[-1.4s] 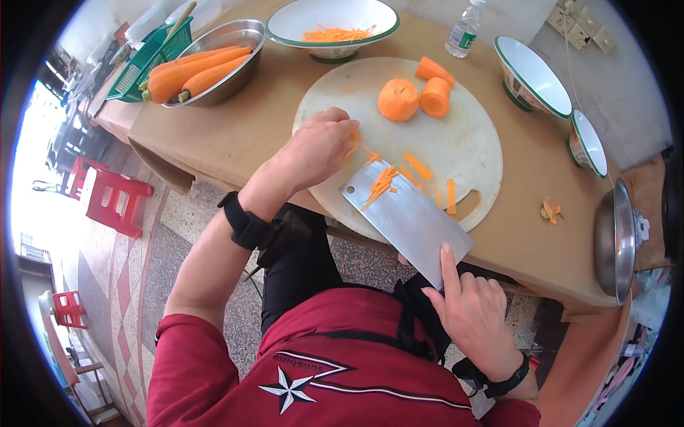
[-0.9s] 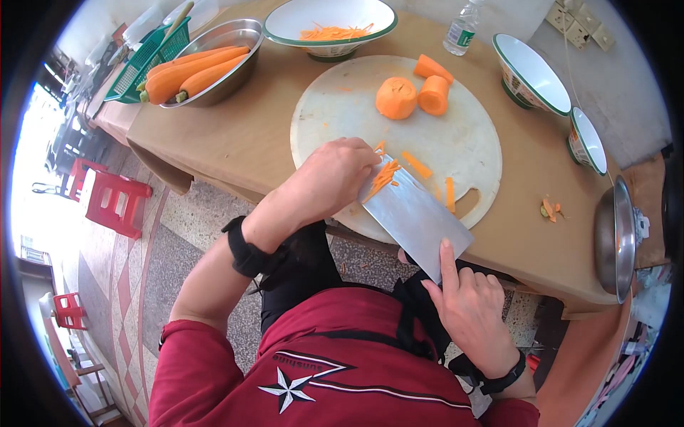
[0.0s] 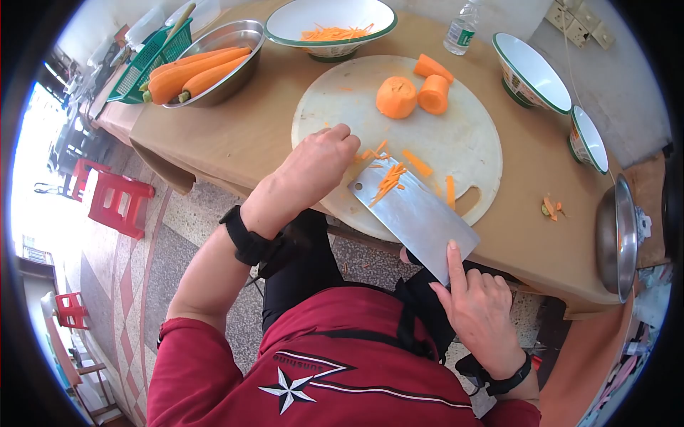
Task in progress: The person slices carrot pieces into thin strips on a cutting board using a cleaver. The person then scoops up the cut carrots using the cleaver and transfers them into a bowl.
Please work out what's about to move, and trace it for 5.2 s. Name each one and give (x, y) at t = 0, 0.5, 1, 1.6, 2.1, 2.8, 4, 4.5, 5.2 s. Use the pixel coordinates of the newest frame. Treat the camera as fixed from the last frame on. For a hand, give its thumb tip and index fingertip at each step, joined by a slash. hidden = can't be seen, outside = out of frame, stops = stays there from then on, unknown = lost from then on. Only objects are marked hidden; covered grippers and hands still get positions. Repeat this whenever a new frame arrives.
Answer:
steel cleaver with black handle: (419, 220) (421, 221) (422, 220) (421, 220) (421, 220) (416, 220) (379, 28) (366, 40) (389, 76)
left hand: (346, 156)/(349, 153) (370, 160)/(373, 149) (364, 153)/(361, 150) (378, 156)/(382, 149) (371, 152)/(368, 151) (324, 142)/(332, 130) (311, 141)/(305, 123) (311, 142)/(304, 124) (311, 142)/(305, 129)

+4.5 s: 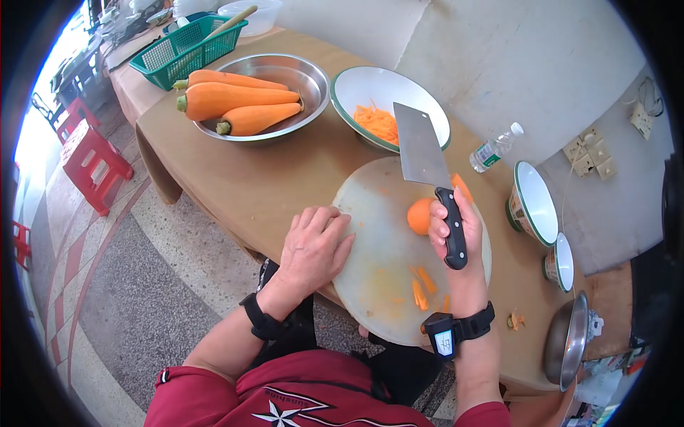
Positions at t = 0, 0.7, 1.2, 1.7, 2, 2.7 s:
steel cleaver with black handle: (425, 155) (435, 202) (430, 270) (436, 277) (442, 279) (442, 281)
left hand: (346, 238)/(346, 220) (346, 239)/(345, 225) (345, 238)/(345, 223) (345, 238)/(345, 222) (347, 237)/(347, 223) (380, 194)/(384, 185)
right hand: (462, 187)/(443, 196) (472, 249)/(451, 251) (442, 326)/(445, 296) (460, 329)/(459, 313) (463, 330)/(465, 311) (487, 326)/(507, 312)

